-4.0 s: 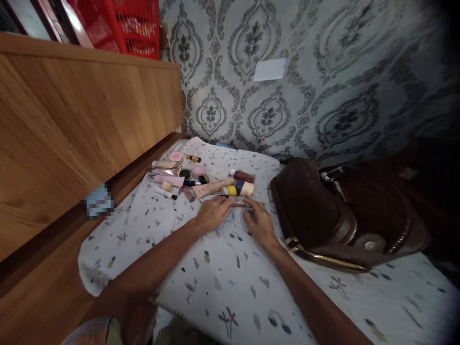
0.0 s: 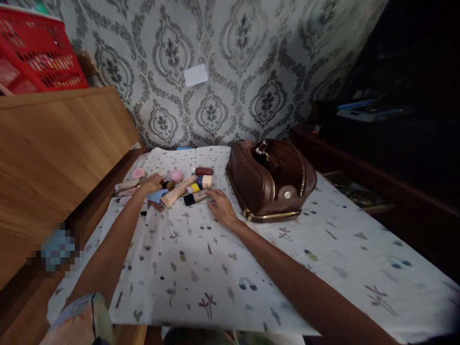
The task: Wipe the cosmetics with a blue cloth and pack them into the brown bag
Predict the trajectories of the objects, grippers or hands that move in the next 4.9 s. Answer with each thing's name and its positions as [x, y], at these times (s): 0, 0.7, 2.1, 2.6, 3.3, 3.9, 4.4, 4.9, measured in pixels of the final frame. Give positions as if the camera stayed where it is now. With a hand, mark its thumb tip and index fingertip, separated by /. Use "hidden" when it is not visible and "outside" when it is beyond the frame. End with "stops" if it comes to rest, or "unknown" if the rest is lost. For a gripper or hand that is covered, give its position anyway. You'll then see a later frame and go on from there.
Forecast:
blue cloth: [156, 196] [156, 198] [157, 220] [156, 238] [166, 247] [172, 240] [180, 228] [179, 229]
small gold and black bottle: hidden hidden [165, 196] [163, 217] [181, 235] [181, 231] [194, 213] [194, 213]
left hand: [163, 187]/[164, 183] [162, 188]/[163, 187] [165, 203]/[168, 193] [161, 227]/[164, 212] [170, 222]/[173, 215] [178, 231]/[179, 229] [183, 206]/[186, 205] [183, 207]/[182, 215]
right hand: [209, 202]/[203, 193] [209, 202]/[203, 193] [209, 202]/[203, 194] [206, 203]/[199, 198] [184, 240]/[179, 233] [186, 230]/[184, 230] [195, 218]/[196, 211] [195, 217]/[196, 211]

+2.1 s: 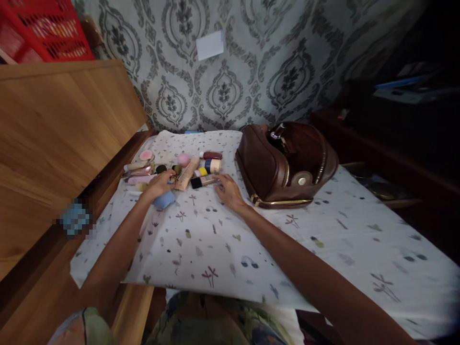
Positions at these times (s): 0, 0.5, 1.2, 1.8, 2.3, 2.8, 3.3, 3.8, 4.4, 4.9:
blue cloth: [165, 200] [164, 216] [173, 224] [179, 219] [187, 208] stops
small gold and black bottle: [172, 178] [171, 198] [188, 214] [189, 209] [201, 194] [202, 194] [201, 194] [200, 196] [202, 195] [203, 190]
left hand: [172, 185]/[175, 176] [168, 206]/[172, 193] [178, 201]/[181, 196] [186, 210]/[186, 209] [191, 187]/[194, 187] [191, 188]/[190, 196] [192, 191]/[191, 191] [192, 192]/[190, 191] [191, 192]/[190, 192] [186, 190]/[188, 188]
right hand: [216, 186]/[211, 177] [214, 187]/[207, 181] [190, 220]/[186, 212] [194, 209]/[191, 210] [202, 199]/[203, 193] [203, 198]/[203, 193] [205, 192]/[204, 192] [204, 192]/[206, 198] [200, 201]/[204, 198] [204, 193]/[204, 197]

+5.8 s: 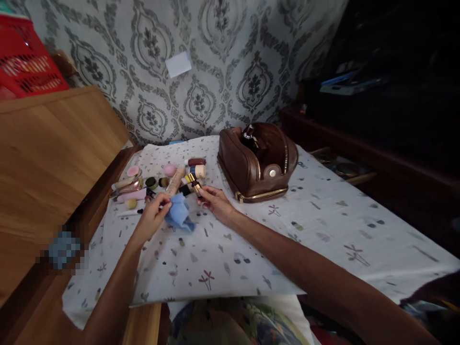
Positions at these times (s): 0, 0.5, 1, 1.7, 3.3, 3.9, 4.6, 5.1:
blue cloth: [178, 212] [198, 208] [194, 219] [191, 220] [187, 217] [194, 228] [198, 221] [198, 218]
small gold and black bottle: [195, 184] [196, 187] [195, 198] [194, 195] [191, 192] [205, 191] [270, 136] [257, 132]
left hand: [170, 202]/[169, 205] [194, 192]/[195, 190] [189, 195]/[194, 194] [189, 194]/[192, 192] [182, 189]/[184, 183] [199, 202]/[198, 207] [203, 200]/[198, 206] [200, 203]/[195, 206]
right hand: [198, 189]/[199, 192] [192, 195]/[199, 206] [194, 194]/[196, 199] [195, 191]/[195, 189] [195, 190]/[199, 190] [208, 188]/[214, 191] [276, 128]/[273, 128] [258, 130]/[257, 130]

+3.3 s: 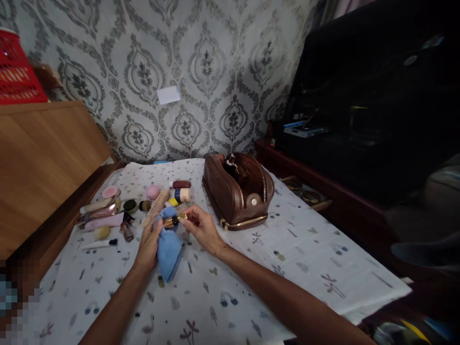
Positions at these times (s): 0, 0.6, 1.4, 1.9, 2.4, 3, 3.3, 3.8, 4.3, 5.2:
blue cloth: [169, 249] [176, 263] [181, 253] [180, 248] [180, 248] [181, 247] [182, 246] [181, 247] [197, 221] [212, 251]
small gold and black bottle: [175, 220] [190, 221] [250, 168] [238, 161] hidden hidden hidden hidden [224, 173] [238, 157]
left hand: [165, 217]/[167, 209] [183, 231]/[181, 236] [187, 228]/[181, 233] [183, 231]/[178, 233] [183, 232]/[177, 234] [184, 232]/[177, 232] [185, 230]/[181, 234] [183, 230]/[177, 237] [202, 200]/[191, 189] [217, 220]/[206, 236]
right hand: [179, 219]/[183, 218] [193, 218]/[199, 220] [255, 162]/[252, 161] [239, 160]/[238, 159] [237, 163]/[235, 165] [237, 164]/[234, 166] [236, 164]/[232, 166] [237, 161]/[233, 163] [223, 166]/[221, 167] [242, 160]/[239, 156]

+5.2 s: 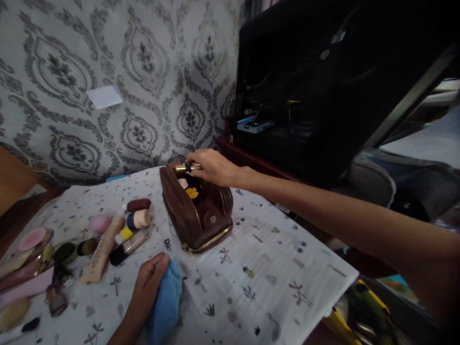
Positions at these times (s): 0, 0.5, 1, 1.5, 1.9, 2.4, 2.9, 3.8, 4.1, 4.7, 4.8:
blue cloth: [167, 301] [167, 301] [167, 301] [167, 302] [168, 301] [171, 306] [172, 303] [167, 303] [153, 292] [130, 269] [131, 266]
left hand: [171, 254]/[162, 276] [172, 255]/[165, 275] [173, 255]/[167, 274] [172, 255]/[164, 275] [171, 255]/[167, 272] [177, 258]/[176, 261] [178, 258]/[173, 275] [176, 257]/[172, 274] [154, 251]/[154, 263] [132, 246]/[122, 242] [133, 246]/[122, 241]
right hand: [192, 171]/[188, 166] [194, 174]/[190, 176] [192, 172]/[189, 174] [182, 185]/[188, 190] [184, 242]/[176, 229] [181, 255]/[176, 245] [195, 237]/[184, 223] [190, 242]/[181, 232] [174, 272]/[159, 273] [155, 269]/[145, 265] [157, 267]/[148, 263]

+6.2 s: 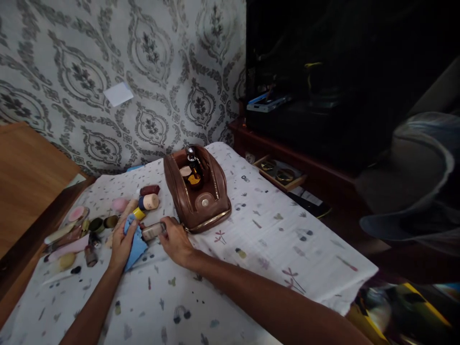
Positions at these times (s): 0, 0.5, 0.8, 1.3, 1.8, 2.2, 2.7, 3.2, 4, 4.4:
blue cloth: hidden [134, 245] [130, 244] [129, 250] [136, 242] [136, 242] [138, 241] [142, 241] [88, 250] [70, 252]
foundation bottle with black cap: [152, 232] [152, 233] [149, 236] [144, 242] [154, 232] [156, 233] [155, 233] [153, 234] [145, 236] [147, 234]
right hand: [161, 236]/[158, 224] [161, 237]/[158, 225] [156, 241]/[157, 229] [154, 248]/[155, 235] [159, 237]/[159, 231] [160, 241]/[156, 231] [162, 239]/[156, 229] stops

